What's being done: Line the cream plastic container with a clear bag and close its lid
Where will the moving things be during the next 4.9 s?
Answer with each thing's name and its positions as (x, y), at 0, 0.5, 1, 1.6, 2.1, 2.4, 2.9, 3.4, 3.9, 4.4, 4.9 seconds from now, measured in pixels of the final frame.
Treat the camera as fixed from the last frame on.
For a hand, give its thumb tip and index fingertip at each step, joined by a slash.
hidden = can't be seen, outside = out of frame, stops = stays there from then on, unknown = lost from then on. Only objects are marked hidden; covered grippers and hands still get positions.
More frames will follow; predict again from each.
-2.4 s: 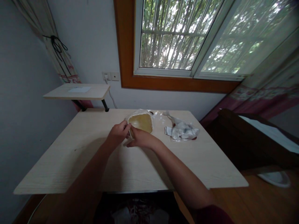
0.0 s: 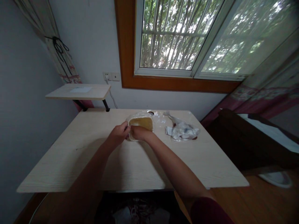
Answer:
cream plastic container: (141, 127) (140, 126) (140, 126) (135, 124) (132, 123) (130, 126) (130, 126) (130, 126) (133, 123) (132, 125) (135, 123)
clear plastic liner bag: (141, 123) (140, 124) (140, 124) (136, 122) (134, 122) (133, 123) (133, 124) (133, 125) (133, 123) (133, 123) (135, 122)
left hand: (131, 127)/(128, 131) (130, 125)/(127, 131) (131, 125)/(128, 130) (126, 121)/(123, 127) (131, 119)/(131, 123) (134, 123)/(134, 126) (134, 121)/(134, 124) (139, 122)/(140, 124) (126, 112)/(127, 107) (122, 122)/(124, 109) (135, 138)/(135, 133)

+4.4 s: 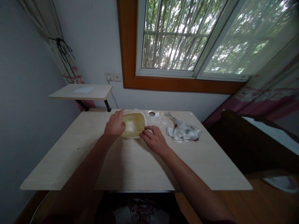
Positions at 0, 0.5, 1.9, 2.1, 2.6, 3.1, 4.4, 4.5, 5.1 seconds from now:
left hand: (123, 122)/(126, 109) (136, 138)/(136, 133) (131, 135)/(128, 137) (129, 134)/(128, 136) (128, 133)/(129, 135) (130, 136)/(133, 136) (133, 143)/(124, 115) (133, 143)/(124, 115) (131, 146)/(122, 115)
right hand: (143, 137)/(140, 136) (143, 135)/(141, 134) (146, 131)/(146, 133) (145, 131)/(145, 133) (142, 135)/(140, 123) (146, 122)/(145, 111) (141, 146)/(148, 112) (141, 147)/(147, 113) (140, 144)/(151, 114)

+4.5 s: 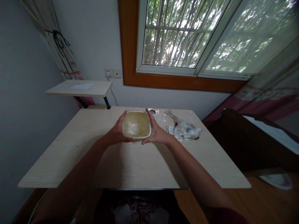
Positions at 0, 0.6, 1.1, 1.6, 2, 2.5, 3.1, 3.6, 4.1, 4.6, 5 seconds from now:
tied plastic bag of trash: (185, 129) (185, 129) (185, 129) (185, 129) (185, 129) (185, 129) (182, 128) (181, 127) (179, 124) (166, 126) (162, 127)
left hand: (133, 141)/(124, 112) (132, 144)/(122, 112) (134, 143)/(127, 116) (134, 140)/(128, 114) (127, 138)/(121, 112) (128, 123)/(129, 125) (115, 121)/(118, 118) unknown
right hand: (142, 145)/(149, 110) (140, 142)/(153, 112) (138, 144)/(145, 117) (139, 141)/(145, 116) (142, 137)/(146, 115) (168, 130)/(164, 127) (187, 130)/(191, 127) (185, 132)/(186, 132) (188, 123)/(188, 123) (179, 123)/(178, 122) (194, 130)/(197, 127)

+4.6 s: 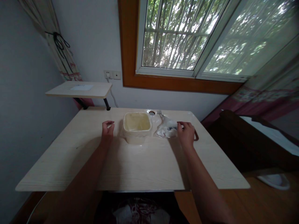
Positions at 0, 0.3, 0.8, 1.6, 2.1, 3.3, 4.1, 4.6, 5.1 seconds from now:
brown ring lid: (192, 133) (187, 132) (189, 131) (190, 112) (153, 116) (146, 120) (141, 121) stops
left hand: (114, 125)/(111, 123) (115, 125)/(113, 123) (115, 125)/(115, 124) (115, 125)/(116, 125) (117, 125)/(117, 125) (118, 128)/(119, 125) (119, 128)/(119, 126) stops
right hand: (179, 125)/(178, 123) (193, 131)/(196, 128) (200, 134)/(203, 134) (208, 113)/(209, 110) (167, 111)/(166, 110) (145, 106)/(145, 105) (134, 109)/(128, 106) (157, 110)/(154, 109) (159, 134)/(158, 130)

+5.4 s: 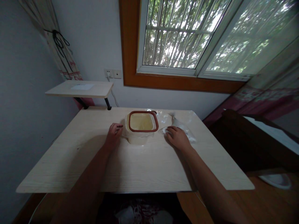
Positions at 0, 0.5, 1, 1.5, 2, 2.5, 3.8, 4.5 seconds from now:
tied plastic bag of trash: (180, 130) (189, 131) stops
left hand: (121, 129)/(122, 127) (120, 128)/(121, 127) (119, 127)/(120, 126) (121, 124)/(122, 113) (132, 130)/(128, 113) (131, 132)/(127, 113) (131, 131)/(129, 121) (131, 131)/(129, 121)
right hand: (168, 133)/(166, 130) (178, 135)/(176, 131) (171, 130)/(170, 121) (155, 132)/(158, 111) (152, 132)/(155, 110) (151, 132)/(152, 112) (151, 129)/(149, 114) (151, 130)/(149, 115)

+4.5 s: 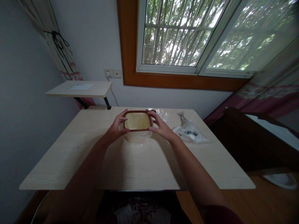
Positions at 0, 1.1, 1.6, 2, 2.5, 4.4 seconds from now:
clear plastic liner bag: (137, 123) (137, 123) (138, 122) (139, 124) (142, 123) (137, 130)
brown ring lid: (138, 121) (138, 121) (138, 121) (139, 123) (143, 122) (138, 131)
right hand: (149, 129)/(147, 114) (149, 131)/(151, 112) (143, 138)/(146, 122) (143, 138)/(146, 122) (151, 132)/(152, 121) (150, 126)/(146, 121)

